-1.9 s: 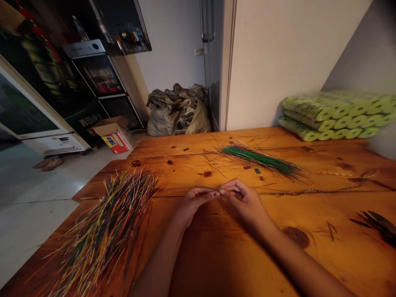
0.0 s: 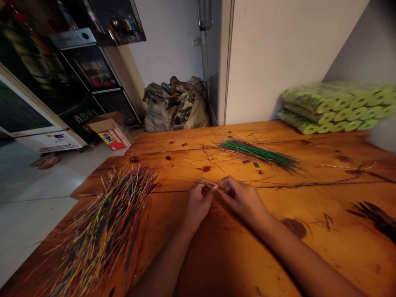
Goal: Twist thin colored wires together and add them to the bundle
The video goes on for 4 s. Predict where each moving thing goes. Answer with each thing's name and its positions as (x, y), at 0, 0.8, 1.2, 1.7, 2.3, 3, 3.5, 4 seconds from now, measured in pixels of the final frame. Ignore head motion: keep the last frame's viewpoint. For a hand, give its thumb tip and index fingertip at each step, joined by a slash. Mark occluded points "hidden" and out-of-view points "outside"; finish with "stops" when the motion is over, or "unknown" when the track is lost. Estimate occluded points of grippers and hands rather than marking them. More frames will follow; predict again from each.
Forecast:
small twisted bunch of thin colored wires: (215, 186) (214, 183) (215, 183) (217, 185) (207, 179) (195, 175) (147, 187) (86, 211)
left hand: (216, 185)/(217, 188) (212, 182)/(213, 183) (213, 182)/(213, 184) (215, 183)/(215, 186) (203, 178)/(205, 180) (199, 177)/(201, 176) (146, 185)/(154, 186) (85, 206)/(74, 219)
right hand: (220, 192)/(220, 188) (221, 185)/(225, 174) (224, 182)/(226, 175) (222, 183)/(218, 192) (219, 186)/(214, 191) (215, 216)/(212, 232) (222, 250)/(218, 269) (223, 238)/(219, 256)

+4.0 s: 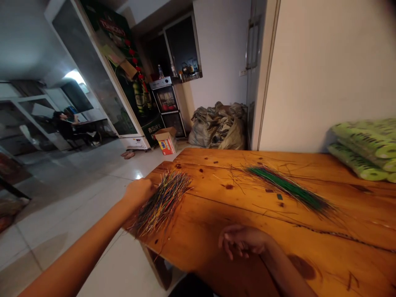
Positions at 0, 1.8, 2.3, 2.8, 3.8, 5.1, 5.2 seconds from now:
bunch of thin dark, blue and yellow wires: hidden (241, 173) (254, 148) (272, 156) (230, 147) (267, 164) (266, 165)
left hand: (157, 187)/(151, 192) (237, 174)/(240, 178) (254, 151)/(254, 152) (267, 165)/(265, 164) (227, 142)/(229, 141) (268, 163)/(270, 165) (269, 164)/(270, 166)

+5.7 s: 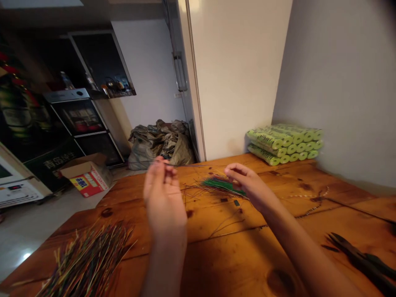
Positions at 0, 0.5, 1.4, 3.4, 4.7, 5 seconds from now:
bunch of thin dark, blue and yellow wires: (173, 166) (142, 162) (221, 183) (157, 159) (208, 172) (211, 176)
left hand: (164, 162)/(163, 161) (120, 164)/(118, 163) (225, 178)/(225, 180) (151, 155)/(152, 149) (208, 170)/(208, 166) (212, 171)/(213, 169)
right hand: (226, 171)/(226, 175) (227, 216)/(225, 216) (225, 176)/(224, 181) (193, 203)/(196, 203) (229, 195)/(228, 197) (229, 195)/(228, 196)

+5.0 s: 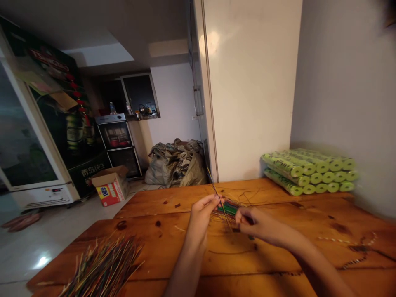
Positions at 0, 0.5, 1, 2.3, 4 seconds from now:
bunch of thin dark, blue and yellow wires: (220, 202) (223, 210) (233, 210) (223, 211) (192, 186)
left hand: (221, 197)/(222, 196) (223, 207)/(226, 208) (195, 211)/(194, 210) (224, 207)/(221, 213) (197, 188)/(199, 188)
right hand: (239, 226)/(238, 227) (229, 210)/(222, 212) (231, 206)/(229, 205) (223, 209)/(220, 208) (341, 276)/(319, 251)

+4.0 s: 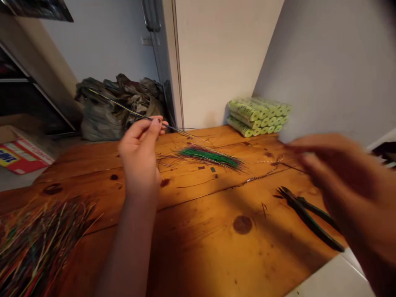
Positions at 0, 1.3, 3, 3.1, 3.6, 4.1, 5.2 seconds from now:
bunch of thin dark, blue and yellow wires: (150, 119) (172, 124) (180, 131) (179, 131) (179, 134) (186, 138) (179, 143)
left hand: (159, 123)/(161, 122) (178, 125)/(182, 125) (180, 129)/(182, 128) (180, 129)/(183, 129) (179, 133)/(183, 137) (186, 145)/(189, 139) (183, 144)/(179, 144)

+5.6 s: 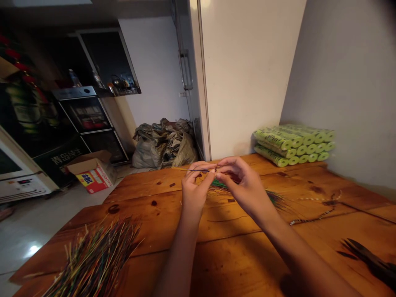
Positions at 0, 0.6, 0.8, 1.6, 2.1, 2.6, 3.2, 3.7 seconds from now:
right hand: (219, 173)/(220, 167) (223, 174)/(218, 168) (223, 172)/(221, 164) (223, 167)/(219, 162) (219, 174)/(221, 172) (223, 170)/(220, 163) (222, 169)/(226, 152) (223, 169)/(227, 153)

